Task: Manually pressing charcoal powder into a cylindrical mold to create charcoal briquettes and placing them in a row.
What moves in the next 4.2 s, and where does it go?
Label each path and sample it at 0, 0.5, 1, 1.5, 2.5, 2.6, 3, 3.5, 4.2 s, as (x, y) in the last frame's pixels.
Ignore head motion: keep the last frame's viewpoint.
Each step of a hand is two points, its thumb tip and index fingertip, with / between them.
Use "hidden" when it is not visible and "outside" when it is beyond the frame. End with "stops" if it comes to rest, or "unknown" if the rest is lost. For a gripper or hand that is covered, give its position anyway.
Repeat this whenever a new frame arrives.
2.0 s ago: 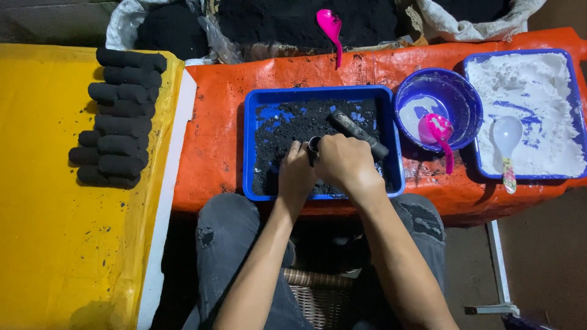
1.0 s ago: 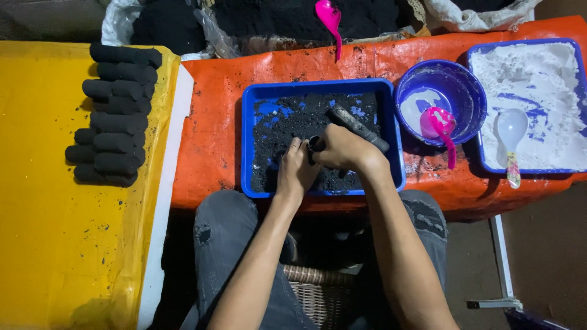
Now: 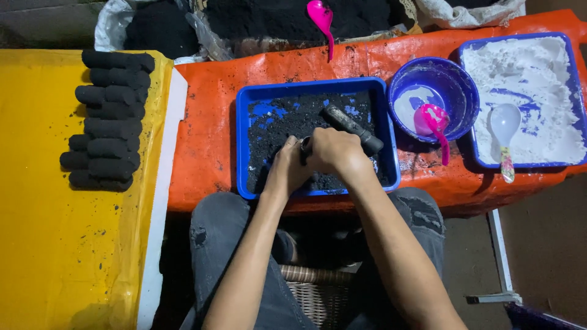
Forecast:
right hand: (307, 164)/(317, 156) (324, 157)/(319, 142) (312, 158)/(320, 155) (321, 158)/(322, 153) (317, 180)/(316, 173) (318, 180)/(317, 176) (330, 160)/(333, 153) (322, 130)/(321, 119) (332, 174)/(331, 168)

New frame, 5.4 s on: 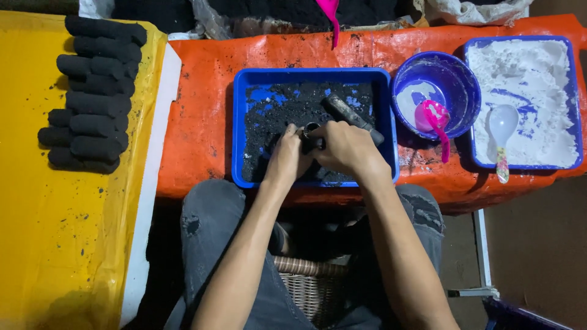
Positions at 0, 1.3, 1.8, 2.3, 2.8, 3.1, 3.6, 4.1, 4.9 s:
metal tube mold: (310, 136) (309, 134) (313, 132) (294, 152) (282, 143) (287, 139) (285, 128) (280, 122) (291, 126)
dark cylindrical plunger rod: (353, 119) (353, 119) (353, 119) (353, 119) (353, 119) (353, 119) (327, 167) (318, 169) (319, 173)
left hand: (313, 148)/(306, 140) (305, 147)/(306, 139) (305, 155)/(308, 126) (276, 119)/(282, 122) (264, 120)/(280, 125) (277, 112)/(292, 124) (266, 105)/(283, 118) (280, 103)/(283, 116) (299, 109)/(295, 118)
right hand: (313, 154)/(314, 144) (318, 150)/(313, 126) (318, 144)/(316, 137) (309, 171)/(302, 163) (359, 149)/(362, 135) (357, 141)/(369, 121) (323, 188)/(337, 180) (320, 191)/(333, 180) (311, 185)/(325, 180)

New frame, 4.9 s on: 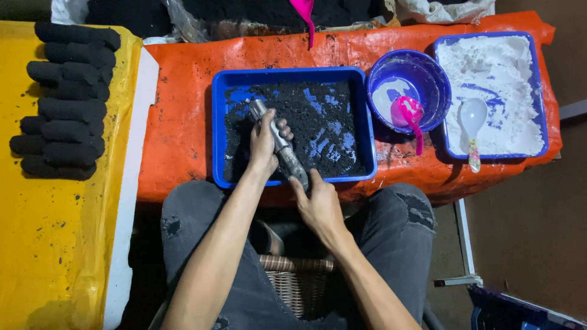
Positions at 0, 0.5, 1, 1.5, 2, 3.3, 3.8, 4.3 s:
metal tube mold: (268, 125) (270, 128) (273, 128) (275, 127) (278, 127) (270, 131) (277, 137) (283, 143)
left hand: (274, 107)/(272, 117) (282, 117)/(279, 125) (287, 121)/(280, 129) (291, 123)/(284, 129) (297, 127)/(290, 131) (270, 105)/(274, 117) (289, 123)/(285, 128) (295, 125)/(289, 131)
right hand: (288, 181)/(303, 176) (282, 181)/(298, 181) (286, 182)/(292, 188) (289, 181)/(288, 192) (286, 179)/(289, 193) (282, 177)/(295, 174) (282, 180)/(289, 188) (284, 172)/(291, 184)

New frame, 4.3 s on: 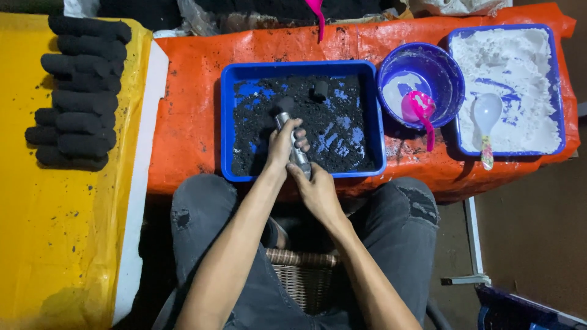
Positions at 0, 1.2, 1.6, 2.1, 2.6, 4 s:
dark cylindrical plunger rod: (303, 167) hidden hidden hidden hidden (360, 157)
black charcoal briquette: (285, 105) (279, 98) (267, 99) (88, 82) outside (48, 100)
black charcoal briquette: (320, 90) (322, 84) (315, 88) (317, 94) (317, 95) (292, 104)
left hand: (303, 120)/(297, 126) (286, 107)/(275, 83) (274, 106)/(265, 85) (107, 87)/(85, 66) (15, 102)/outside (224, 122)/(224, 89)
right hand: (291, 167)/(298, 178) (317, 100)/(320, 74) (310, 100)/(312, 78) (311, 104)/(313, 84) (310, 105)/(314, 86) (278, 118)/(282, 84)

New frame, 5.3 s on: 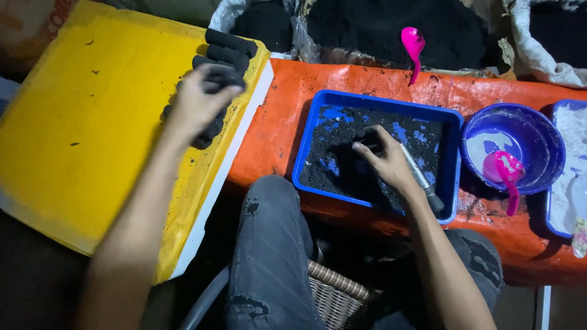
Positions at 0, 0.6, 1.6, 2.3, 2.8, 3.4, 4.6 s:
metal tube mold: (411, 165) (411, 165) (407, 159) (403, 135) (365, 145) (351, 142) (337, 120)
dark cylindrical plunger rod: (431, 197) (431, 197) (423, 188) (413, 173) (405, 161) (444, 148) (406, 137)
left hand: (241, 91)/(232, 76) (221, 81)/(206, 63) (358, 146)/(358, 129) (363, 165)/(393, 135) (341, 151)/(351, 133) (339, 161)/(345, 148) (349, 129)/(341, 121)
right hand: (354, 146)/(360, 135) (353, 149)/(362, 146) (408, 186)/(423, 153) (398, 152)/(405, 138) (414, 172)/(414, 164) (451, 164)/(457, 149) (357, 150)/(358, 151)

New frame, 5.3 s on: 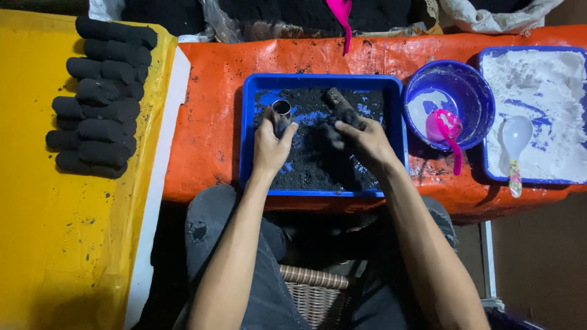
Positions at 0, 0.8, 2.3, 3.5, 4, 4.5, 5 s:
metal tube mold: (281, 116) (288, 119) (284, 141) (274, 168) (278, 175) (274, 169) (276, 160)
left hand: (295, 125)/(282, 114) (303, 128)/(289, 114) (304, 145)/(289, 129) (295, 174)/(280, 154) (299, 180)/(287, 164) (296, 172)/(282, 155) (299, 160)/(282, 144)
right hand: (332, 123)/(334, 126) (342, 128)/(345, 133) (337, 160)/(340, 148) (314, 181)/(319, 146) (316, 186)/(317, 155) (292, 190)/(311, 127) (290, 158)/(288, 151)

